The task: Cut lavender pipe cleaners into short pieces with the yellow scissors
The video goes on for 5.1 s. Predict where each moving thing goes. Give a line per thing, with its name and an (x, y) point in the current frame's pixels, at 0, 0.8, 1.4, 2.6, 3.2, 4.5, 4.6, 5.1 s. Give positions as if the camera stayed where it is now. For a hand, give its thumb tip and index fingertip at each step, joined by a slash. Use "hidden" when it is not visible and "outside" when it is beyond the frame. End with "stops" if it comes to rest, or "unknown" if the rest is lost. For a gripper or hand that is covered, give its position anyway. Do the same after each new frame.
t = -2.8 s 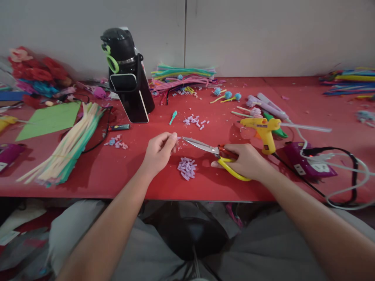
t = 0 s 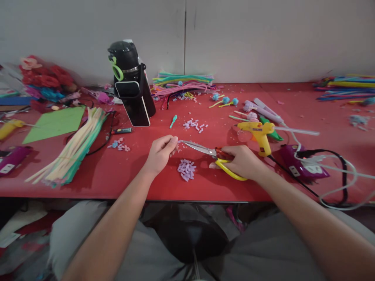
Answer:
yellow-handled scissors: (215, 154) (215, 155) (215, 153) (226, 148) (225, 158) (229, 159) (228, 158) (227, 154)
left hand: (179, 137)/(175, 151) (179, 138)/(174, 152) (177, 136)/(173, 152) (181, 143)/(175, 152) (189, 126)/(191, 126) (190, 126)/(192, 126) (193, 128)/(193, 127) (191, 122)/(189, 124)
right hand: (208, 165)/(231, 161) (208, 165)/(231, 161) (209, 164)/(230, 161) (223, 157)/(242, 157) (237, 163)/(242, 162) (239, 165)/(242, 159) (238, 164)/(241, 159) (237, 162)/(240, 158)

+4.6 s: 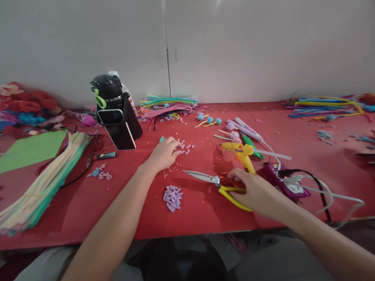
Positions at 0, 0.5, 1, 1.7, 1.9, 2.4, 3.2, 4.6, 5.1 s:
yellow-handled scissors: (217, 182) (216, 178) (216, 175) (212, 175) stops
short lavender pipe cleaner piece: hidden (176, 145) (174, 163) (175, 158) (176, 158) stops
left hand: (181, 151)/(182, 150) (178, 147)/(176, 149) (174, 166)/(173, 163) (174, 155)/(171, 164) (174, 154)/(171, 165) (174, 154)/(171, 164) stops
right hand: (228, 189)/(231, 183) (227, 187)/(229, 182) (213, 185)/(225, 177) (209, 185)/(221, 179) (208, 185)/(220, 180) (207, 184)/(221, 181) (206, 185)/(223, 181) (206, 184)/(224, 181) (209, 183)/(223, 180)

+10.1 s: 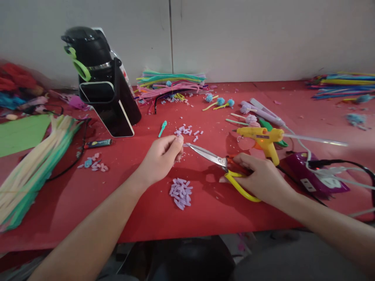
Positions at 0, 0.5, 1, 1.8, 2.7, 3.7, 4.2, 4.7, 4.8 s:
right hand: (222, 175)/(240, 173) (219, 176)/(240, 173) (219, 174)/(244, 173) (219, 176)/(244, 173) (220, 174)/(245, 174) (220, 175)/(246, 174) (220, 177)/(249, 175) stops

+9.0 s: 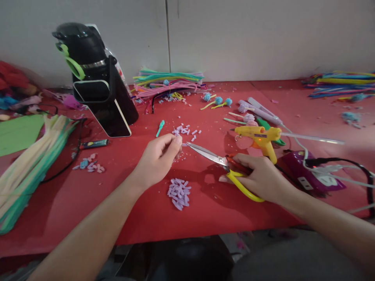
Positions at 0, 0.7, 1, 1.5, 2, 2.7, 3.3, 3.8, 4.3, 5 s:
yellow-handled scissors: (226, 164) (228, 159) (223, 160) (232, 152) (240, 144) (226, 156) (217, 165) (211, 163) stops
short lavender pipe cleaner piece: (185, 144) (183, 145) (175, 154) (167, 156) hidden hidden hidden hidden hidden hidden
short lavender pipe cleaner piece: hidden hidden hidden hidden hidden (151, 153) (160, 154) (168, 150) stops
left hand: (181, 138)/(177, 155) (180, 140)/(176, 153) (171, 151)/(167, 163) (166, 156)/(158, 168) (192, 139)/(189, 140) (149, 158)/(154, 152) (156, 148)/(154, 166) (165, 140)/(164, 159) stops
right hand: (218, 177)/(245, 174) (219, 173)/(245, 171) (216, 171)/(240, 170) (222, 165)/(246, 167) (231, 155)/(248, 161) (218, 168)/(242, 168) (214, 176)/(225, 171) (206, 178)/(228, 174) (205, 180)/(227, 176) (205, 179)/(224, 175)

